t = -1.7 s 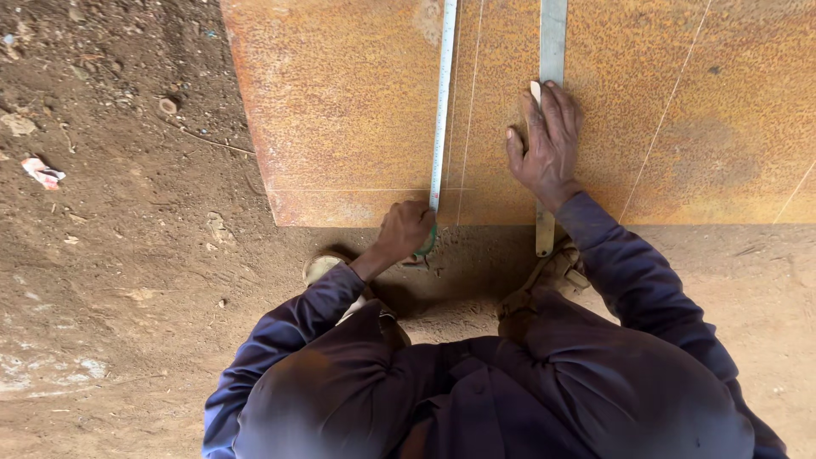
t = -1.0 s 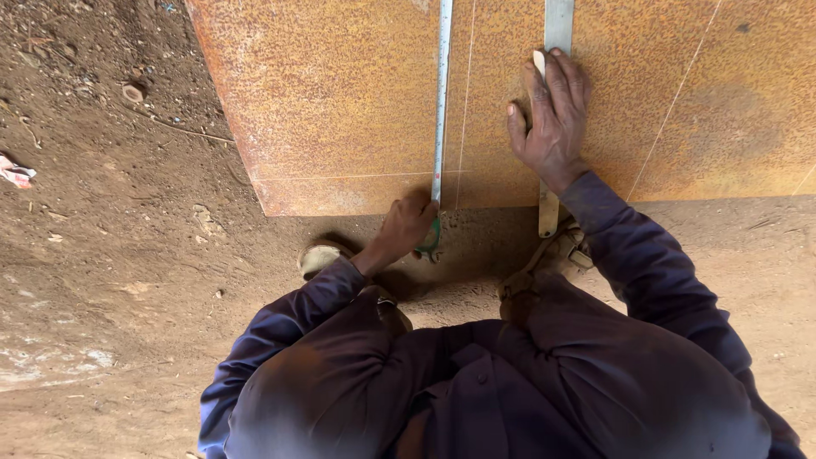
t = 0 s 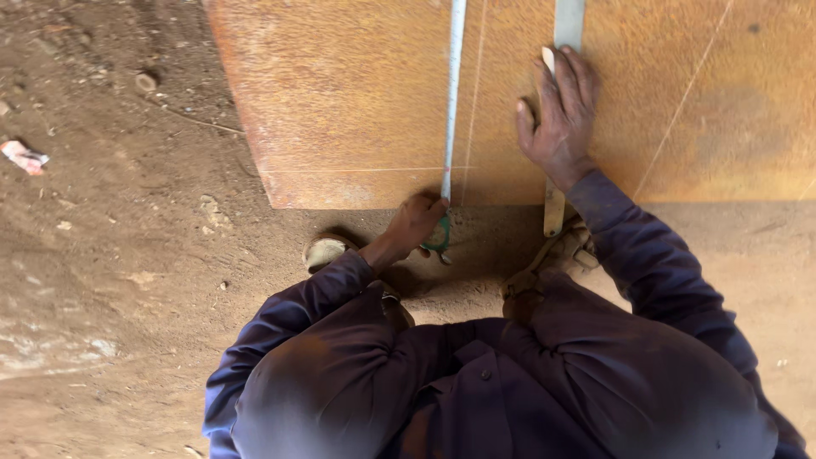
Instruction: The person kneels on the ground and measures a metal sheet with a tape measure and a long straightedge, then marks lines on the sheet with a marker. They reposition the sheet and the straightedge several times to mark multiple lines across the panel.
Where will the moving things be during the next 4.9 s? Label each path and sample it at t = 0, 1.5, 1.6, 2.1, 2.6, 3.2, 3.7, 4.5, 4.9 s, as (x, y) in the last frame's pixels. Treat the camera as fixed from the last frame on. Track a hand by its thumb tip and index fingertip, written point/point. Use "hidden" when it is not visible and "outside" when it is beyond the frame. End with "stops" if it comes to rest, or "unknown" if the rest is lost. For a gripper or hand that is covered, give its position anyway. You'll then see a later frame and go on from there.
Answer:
green and white tape measure: (437, 233) (294, 195) (295, 195) (298, 189) (383, 208) (397, 203) (402, 200) (473, 224) (476, 222)
long steel straightedge: (569, 36) (475, 29) (478, 27) (481, 24) (479, 16) (481, 16) (484, 16) (486, 114) (486, 114)
white chalk marker: (548, 57) (558, 55) (561, 52) (563, 50) (556, 52) (552, 54) (550, 53) (474, 159) (481, 152)
left hand: (444, 200)/(434, 229) (290, 194)/(293, 194) (291, 195)/(294, 193) (295, 193)/(292, 185) (376, 181)/(380, 189) (389, 165)/(393, 179) (391, 166)/(398, 179) (490, 228)/(481, 197) (472, 191)/(487, 197)
right hand: (520, 102)/(537, 62) (531, 98)/(548, 57) (531, 97)/(550, 56) (533, 96)/(552, 54) (529, 96)/(544, 56) (526, 96)/(541, 57) (524, 97)/(539, 58) (461, 184)/(473, 167) (466, 184)/(483, 159)

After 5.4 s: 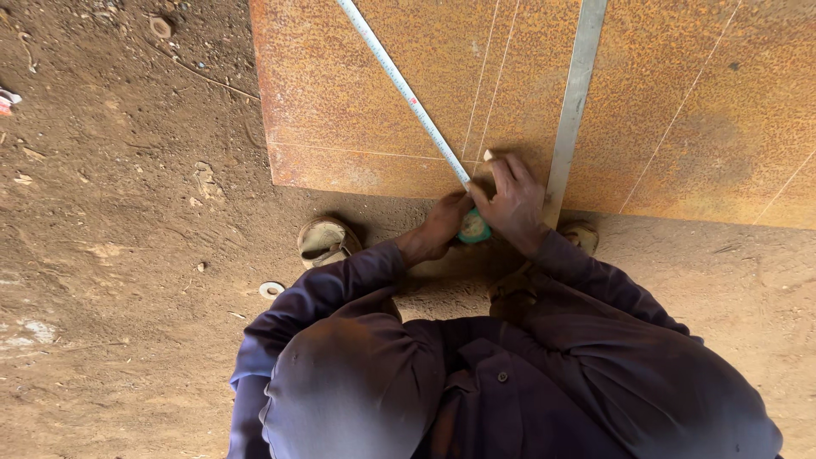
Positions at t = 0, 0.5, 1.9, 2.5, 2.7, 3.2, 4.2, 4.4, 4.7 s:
green and white tape measure: (473, 226) (418, 199) hidden hidden hidden hidden hidden hidden hidden
white chalk marker: (488, 156) (490, 152) hidden outside outside outside hidden hidden hidden
left hand: (473, 196)/(484, 201) (413, 166)/(424, 179) outside outside outside outside outside outside outside

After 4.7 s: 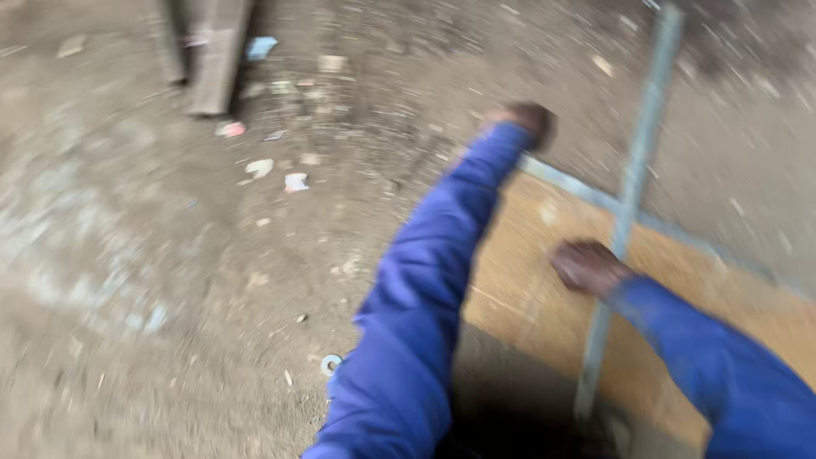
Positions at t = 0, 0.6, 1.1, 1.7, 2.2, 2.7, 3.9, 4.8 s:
green and white tape measure: hidden (445, 134) (429, 135) (415, 161) (395, 180) hidden (466, 374) (466, 374)
long steel straightedge: (627, 214) (627, 214) (627, 214) (627, 214) (627, 214) (627, 214) (725, 290) outside
rusty metal sheet: (625, 325) (625, 325) (625, 325) (625, 325) (625, 325) (625, 325) (625, 325) (672, 346)
left hand: (544, 125)/(537, 119) (470, 134)/(461, 126) (453, 139)/(446, 132) (443, 163)/(420, 163) (424, 180)/(403, 180) (455, 187)/(437, 186) (419, 214)/(416, 195) (411, 205)/(405, 191)
right hand: (565, 268)/(569, 271) (518, 268)/(526, 272) (500, 260)/(513, 252) (618, 294)/(618, 307) (676, 357)/(671, 366) (670, 405)/(668, 413) (556, 407)/(588, 375) outside

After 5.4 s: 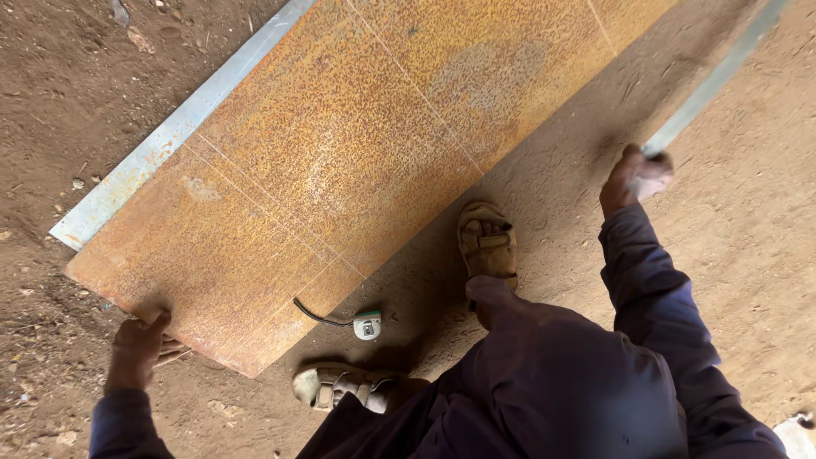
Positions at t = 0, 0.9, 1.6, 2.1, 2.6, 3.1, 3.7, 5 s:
long steel straightedge: (717, 77) (811, 106) stops
rusty metal sheet: (383, 134) (366, 142) (365, 155) (402, 119) (286, 31) outside outside (43, 179)
shiny silver metal sheet: (191, 117) (191, 117) (191, 117) (191, 117) (191, 117) (191, 117) (191, 117) (353, 117)
left hand: (169, 311)/(170, 323) (132, 353)/(118, 342) (80, 339)/(98, 350) (108, 323)/(128, 335) (88, 319)/(105, 309) outside outside (153, 258)/(157, 267)
right hand: (633, 144)/(641, 148) (520, 126)/(519, 135) (522, 114)/(530, 128) (562, 85)/(570, 53) outside outside (441, 132)/(432, 124) (398, 244)/(391, 236)

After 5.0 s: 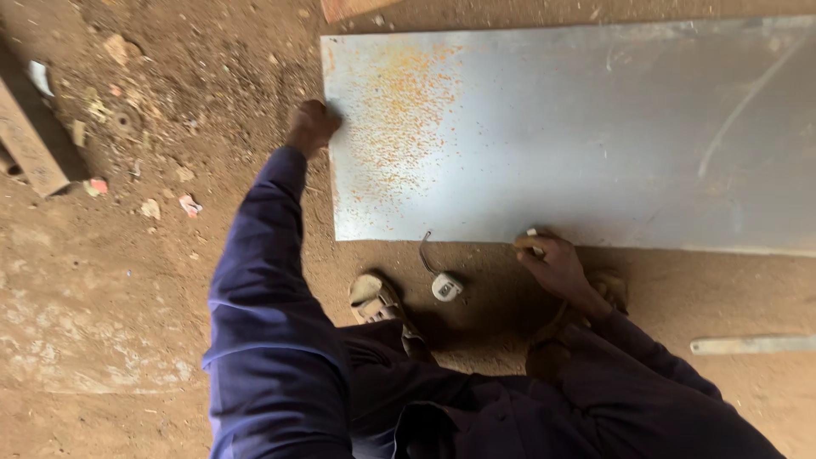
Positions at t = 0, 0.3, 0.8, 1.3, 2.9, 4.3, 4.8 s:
green and white tape measure: (446, 287) (446, 287) (446, 287) (440, 293) (503, 233) hidden (420, 133)
white chalk marker: (532, 233) (514, 240) hidden hidden (526, 216) hidden hidden
shiny silver metal sheet: (574, 138) (592, 150) (595, 163) (564, 160) (660, 158) stops
left hand: (347, 113)/(340, 121) (348, 130)/(338, 141) (332, 133)/(319, 142) (336, 142)/(323, 141) unknown
right hand: (519, 255)/(517, 245) (503, 262)/(503, 258) (448, 290)/(440, 279) (436, 293)/(434, 282) (508, 250)/(508, 235) (586, 137)/(580, 139) outside

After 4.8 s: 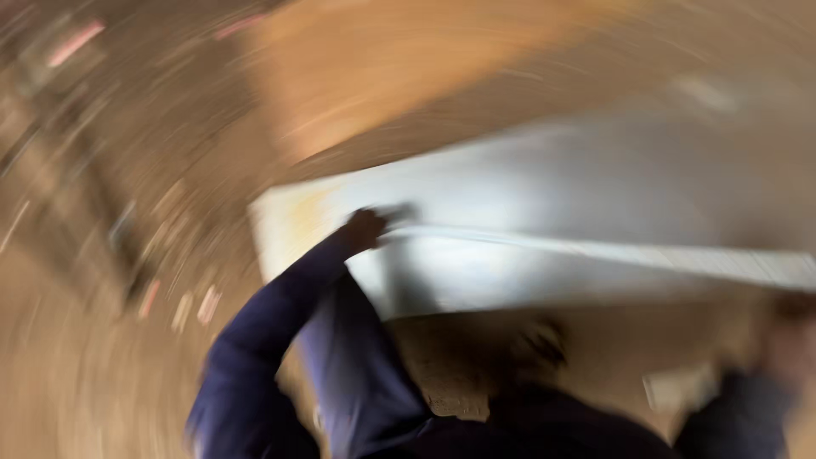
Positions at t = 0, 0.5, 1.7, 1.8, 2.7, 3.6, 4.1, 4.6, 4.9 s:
green and white tape measure: (377, 232) (444, 234) (453, 212) (453, 218) (474, 220) (492, 199) (494, 201) (482, 189) (529, 165)
left hand: (399, 231)/(396, 230) (451, 238)/(438, 242) (461, 221)/(449, 219) (463, 226)/(451, 226) (489, 217)/(483, 208) (500, 206)/(495, 205) (502, 206)/(496, 202) (501, 194)/(493, 174) (551, 161)/(542, 159)
right hand: outside/(815, 301) (718, 263)/(709, 269) (689, 217)/(707, 205) (690, 217)/(704, 209) (689, 233)/(704, 217) (584, 231)/(591, 222) (580, 250)/(584, 244) (559, 232)/(558, 228) (601, 204)/(594, 201)

